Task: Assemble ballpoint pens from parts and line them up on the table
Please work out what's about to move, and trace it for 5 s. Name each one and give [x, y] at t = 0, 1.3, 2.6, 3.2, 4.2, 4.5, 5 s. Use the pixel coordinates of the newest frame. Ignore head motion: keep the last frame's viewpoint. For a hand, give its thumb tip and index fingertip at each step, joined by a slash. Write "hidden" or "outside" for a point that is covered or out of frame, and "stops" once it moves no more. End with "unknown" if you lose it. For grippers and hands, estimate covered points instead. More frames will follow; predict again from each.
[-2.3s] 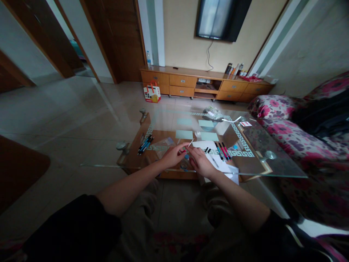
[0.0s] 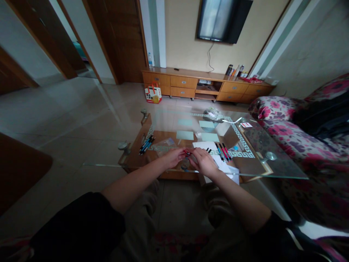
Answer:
left hand: [187, 149]/[188, 150] [185, 150]/[184, 148] [186, 164]/[186, 149] [184, 163]/[186, 150] [189, 154]/[189, 156] stops
right hand: [191, 159]/[187, 151] [194, 155]/[192, 153] [199, 155]/[197, 149] [197, 156]/[195, 156] [194, 154]/[191, 153] stops

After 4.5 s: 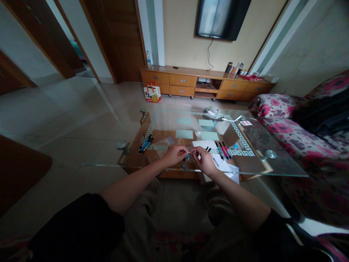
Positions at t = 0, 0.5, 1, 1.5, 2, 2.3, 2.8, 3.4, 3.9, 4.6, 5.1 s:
pink pen barrel: [184, 153] [184, 153] [184, 152] [186, 150] [187, 150] [189, 150] [189, 151] [188, 145] stops
right hand: [194, 154]/[191, 152] [193, 155]/[190, 153] [193, 155]/[191, 152] [197, 151]/[197, 146] [198, 149]/[200, 145] [198, 148]/[199, 145] [198, 148]/[197, 147] [201, 149]/[197, 143] [203, 149]/[198, 144] [199, 156]/[197, 157] [199, 158]/[200, 160]

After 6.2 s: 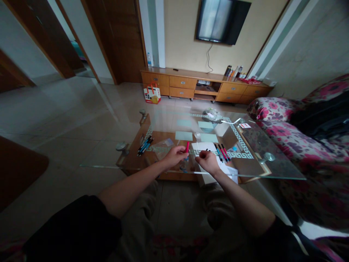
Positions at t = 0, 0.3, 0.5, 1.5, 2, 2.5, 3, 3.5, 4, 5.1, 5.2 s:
pink pen barrel: [188, 147] [187, 147] [187, 148] [190, 155] stops
left hand: [190, 154]/[189, 153] [190, 155]/[188, 154] [189, 155]/[188, 154] [189, 161]/[189, 159] [190, 163]/[191, 160] [190, 161]/[191, 161] [190, 160]/[190, 162] [190, 160]/[190, 161] [189, 160]/[190, 161] [192, 163]/[193, 148] [192, 163]/[193, 148]
right hand: [198, 157]/[201, 161] [197, 157]/[200, 160] [196, 154]/[200, 156] [205, 146]/[204, 147] [202, 148]/[200, 150] [201, 148]/[199, 150] [201, 148]/[199, 150] [200, 149]/[201, 153] [199, 150]/[198, 152] [193, 154]/[191, 154] [193, 154]/[191, 154]

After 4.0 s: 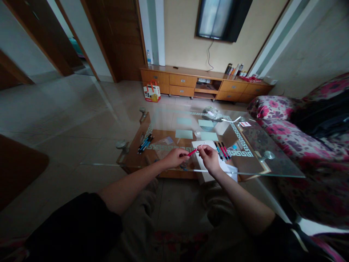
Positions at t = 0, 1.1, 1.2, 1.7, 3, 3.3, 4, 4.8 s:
thin white ink refill: [197, 149] [193, 146] [193, 146] [192, 143] stops
left hand: [189, 158]/[190, 159] [192, 161]/[193, 146] [192, 161]/[193, 146] [192, 157]/[193, 145] [190, 156]/[190, 148] stops
right hand: [199, 148]/[199, 150] [194, 151]/[192, 152] [194, 151]/[191, 152] [195, 152]/[193, 148] [210, 152]/[210, 144] [207, 152]/[206, 144] [202, 153]/[200, 150] [198, 150]/[198, 146]

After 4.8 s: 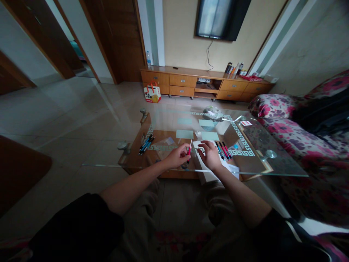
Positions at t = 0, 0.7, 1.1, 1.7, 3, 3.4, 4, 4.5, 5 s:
pink pen barrel: [189, 151] [190, 158] stops
thin white ink refill: [191, 143] [195, 152] [195, 153] [195, 153] [195, 153] [193, 151] [191, 149] [192, 150] [193, 151]
left hand: [191, 157]/[192, 149] [190, 165]/[194, 158] [189, 165]/[194, 159] [189, 165]/[194, 158] [189, 165]/[194, 158] stops
right hand: [199, 150]/[198, 146] [203, 146]/[203, 145] [203, 147]/[203, 146] [201, 147]/[202, 147] [197, 151]/[198, 147] [212, 144]/[211, 141] [212, 151]/[210, 145] [208, 149]/[207, 146] [210, 144]/[209, 142]

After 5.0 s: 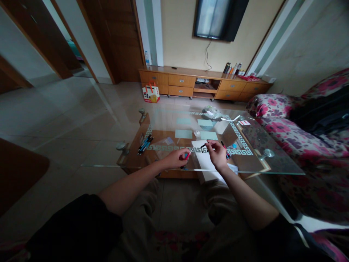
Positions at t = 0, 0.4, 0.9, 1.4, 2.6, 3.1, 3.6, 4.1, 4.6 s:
black pen grip tip: [203, 146] [202, 146] [201, 147] [199, 148] [194, 153] stops
right hand: [208, 143]/[208, 142] [208, 143]/[206, 143] [206, 144]/[205, 143] [204, 146]/[203, 145] [196, 155]/[195, 152] [195, 155]/[194, 156] [195, 155]/[194, 160] [196, 155]/[196, 155] [195, 155]/[196, 155]

